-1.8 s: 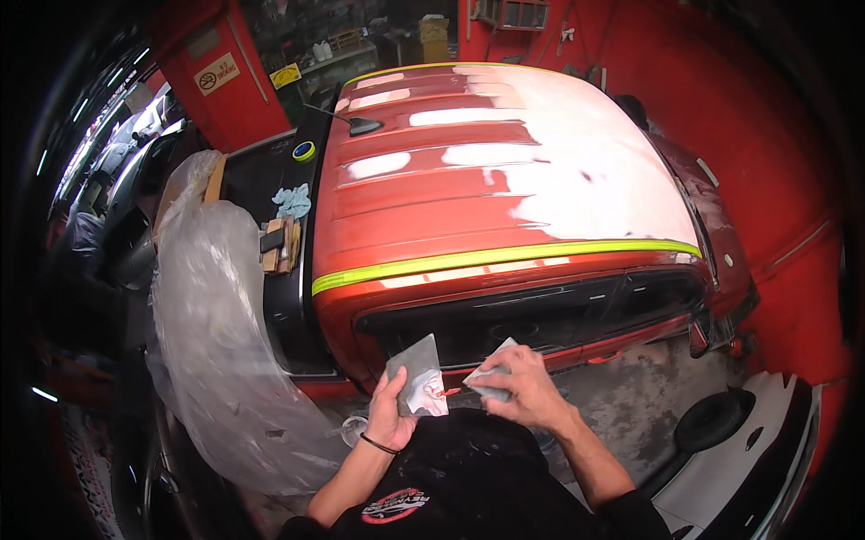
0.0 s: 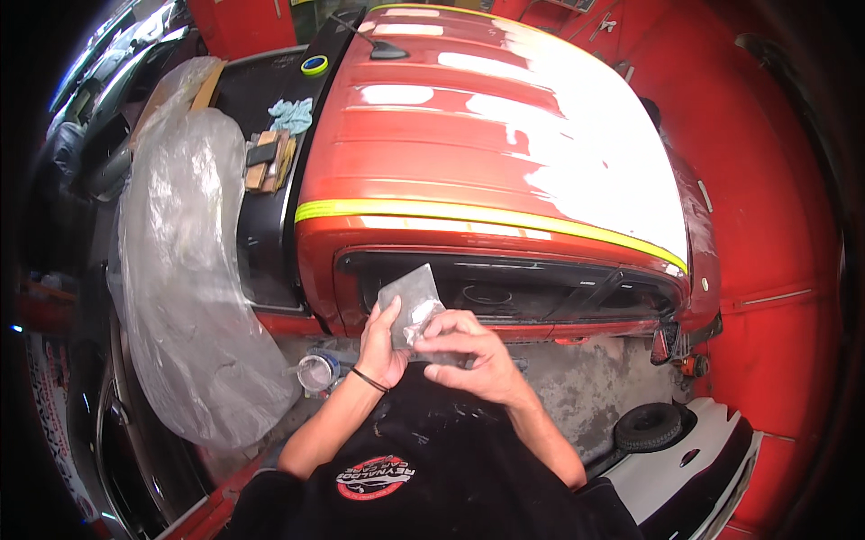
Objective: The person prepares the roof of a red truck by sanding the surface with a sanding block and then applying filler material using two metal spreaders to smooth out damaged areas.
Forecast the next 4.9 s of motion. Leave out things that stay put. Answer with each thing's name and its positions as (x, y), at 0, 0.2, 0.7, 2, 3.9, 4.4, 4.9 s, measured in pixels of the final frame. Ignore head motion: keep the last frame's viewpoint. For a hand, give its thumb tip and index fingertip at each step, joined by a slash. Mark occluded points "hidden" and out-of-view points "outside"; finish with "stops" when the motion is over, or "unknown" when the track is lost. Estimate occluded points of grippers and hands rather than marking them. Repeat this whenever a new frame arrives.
large metal spreader with filler: (412, 306) (419, 321) (433, 309) (393, 235) (403, 264) (412, 311) (413, 299)
small metal spreader: (446, 351) (470, 336) (455, 331) (468, 320) (458, 321) (483, 309) (453, 307)
left hand: (399, 298)/(408, 287) (407, 308)/(419, 298) (432, 304)/(431, 294) (379, 230)/(382, 219) (383, 256)/(385, 237) (402, 293)/(408, 280) (403, 286)/(407, 275)
right hand: (435, 373)/(424, 345) (458, 365)/(450, 339) (442, 356)/(435, 334) (458, 348)/(448, 322) (447, 359)/(434, 340) (479, 341)/(467, 320) (443, 337)/(436, 318)

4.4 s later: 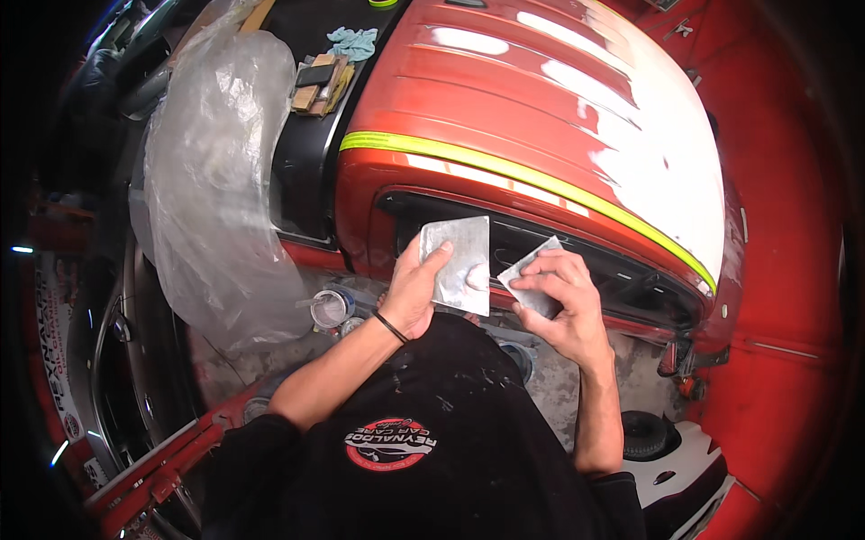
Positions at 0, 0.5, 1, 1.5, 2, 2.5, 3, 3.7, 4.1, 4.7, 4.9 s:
large metal spreader with filler: (457, 265) (461, 251) (439, 264) (473, 262) (486, 248) (457, 216) (410, 174) (408, 231) (444, 245) (459, 257) (481, 263)
small metal spreader: (534, 278) (505, 269) (501, 282) (499, 298) (516, 290) (532, 232) (436, 238) (492, 236) (496, 250) (511, 292) (553, 289)
left hand: (451, 243)/(458, 231) (454, 235)/(459, 224) (423, 244)/(431, 233) (472, 268)/(469, 249) (472, 236)/(479, 227) (446, 201)/(452, 188) (401, 179)/(407, 168) (396, 211)/(406, 198) (435, 230)/(441, 218) (448, 244)/(455, 231) (476, 248)/(480, 229)
right hand: (522, 311)/(516, 285) (487, 299)/(484, 277) (492, 310)/(484, 285) (488, 329)/(478, 308) (505, 325)/(506, 294) (519, 252)/(516, 222) (427, 266)/(421, 241) (489, 269)/(475, 243) (480, 286)/(478, 264) (494, 327)/(492, 301) (533, 311)/(533, 288)

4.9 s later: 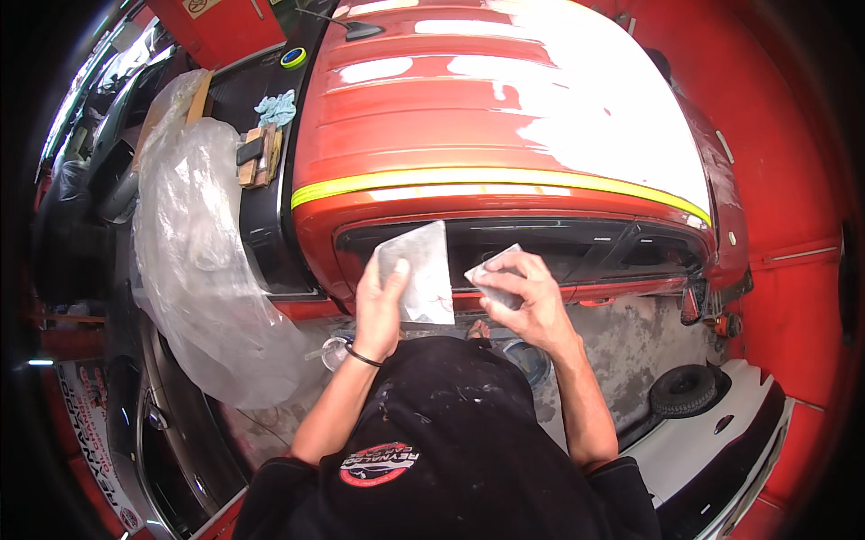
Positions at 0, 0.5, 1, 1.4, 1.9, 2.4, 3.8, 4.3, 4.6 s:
large metal spreader with filler: (416, 274) (402, 247) (383, 277) (392, 253) (379, 254) (377, 241) (386, 282) (360, 242) (388, 259)
small metal spreader: (499, 277) (448, 290) (438, 287) (419, 284) (401, 282) (412, 280) (435, 286) (423, 293) (422, 278)
left hand: (404, 262)/(408, 244) (391, 233)/(385, 215) (365, 264)/(375, 249) (385, 257)/(381, 237) (363, 247)/(372, 229) (363, 238)/(360, 218) (370, 271)/(377, 257) (348, 235)/(352, 223) (375, 249)/(383, 235)
right hand: (487, 305)/(476, 282) (439, 324)/(427, 304) (439, 320)/(421, 295) (415, 315)/(402, 294) (407, 313)/(393, 283) (410, 314)/(394, 293) (439, 317)/(420, 293) (420, 330)/(403, 310) (424, 315)/(411, 286)

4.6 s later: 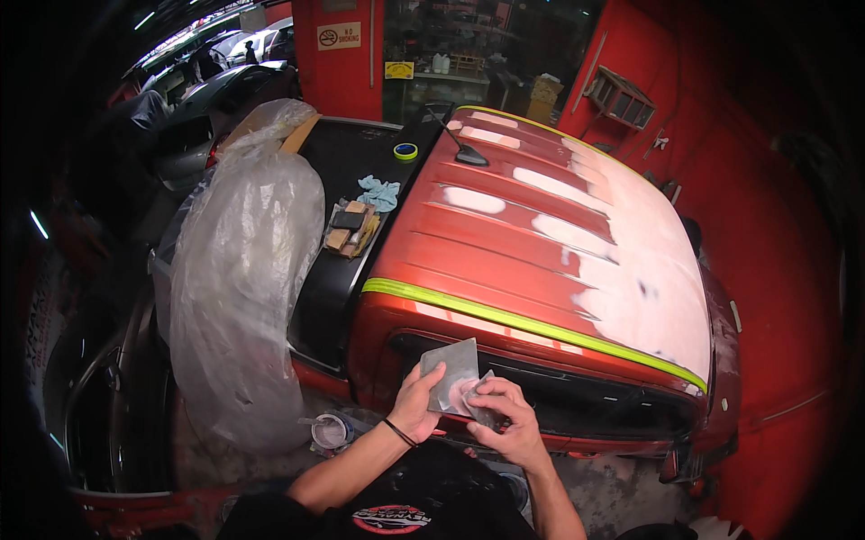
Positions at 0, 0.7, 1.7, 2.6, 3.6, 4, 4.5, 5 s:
large metal spreader with filler: (451, 375) (396, 354) (432, 389) (465, 380) (474, 368) (484, 388) (460, 341) (449, 374)
small metal spreader: (484, 400) (439, 388) (479, 409) (489, 416) (499, 408) (537, 391) (494, 407) (518, 378)
left hand: (445, 364)/(452, 354) (377, 340)/(381, 329) (421, 377)/(429, 368) (454, 366)/(463, 360) (465, 354)/(468, 343) (479, 377)/(482, 363) (449, 329)/(450, 318) (445, 359)/(449, 346)
right hand: (475, 429)/(474, 403) (436, 422)/(426, 393) (467, 437)/(462, 414) (478, 440)/(480, 414) (484, 430)/(486, 402) (519, 413)/(518, 391) (482, 438)/(480, 413) (505, 405)/(506, 385)

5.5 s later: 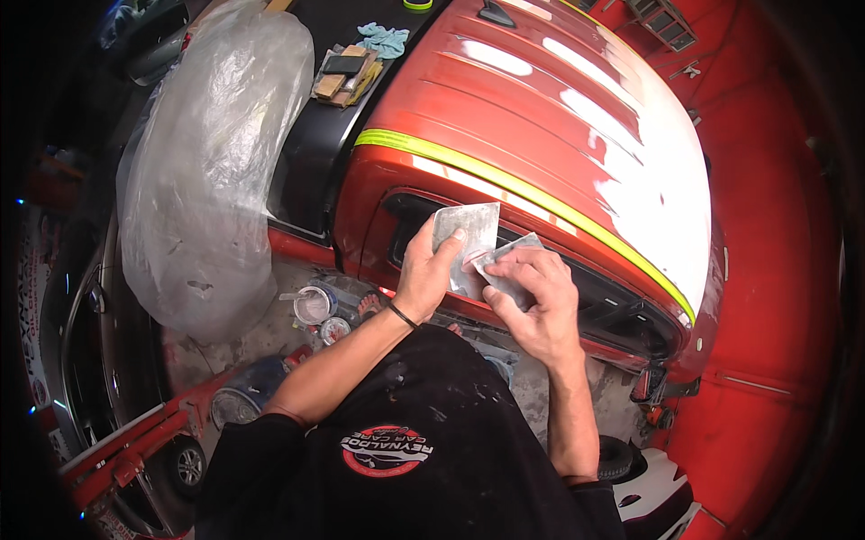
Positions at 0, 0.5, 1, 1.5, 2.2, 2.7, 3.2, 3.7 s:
large metal spreader with filler: (465, 244) (464, 254) (464, 264) (511, 223) (531, 196) (555, 154) (573, 159) (541, 147)
small metal spreader: (511, 270) (518, 281) (540, 256) (523, 271) (591, 229) (593, 173) (587, 186) (576, 224)
left hand: (461, 232)/(465, 221) (455, 233)/(462, 224) (455, 248)/(457, 247) (508, 215)/(503, 203) (521, 178)/(525, 174) (541, 136)/(547, 131) (569, 157)/(567, 153) (540, 135)/(539, 132)
right hand: (491, 298)/(492, 276) (505, 308)/(502, 283) (541, 271)/(541, 250) (508, 296)/(506, 273) (596, 246)/(594, 223) (623, 185)/(606, 160) (576, 197)/(577, 174) (565, 249)/(563, 224)

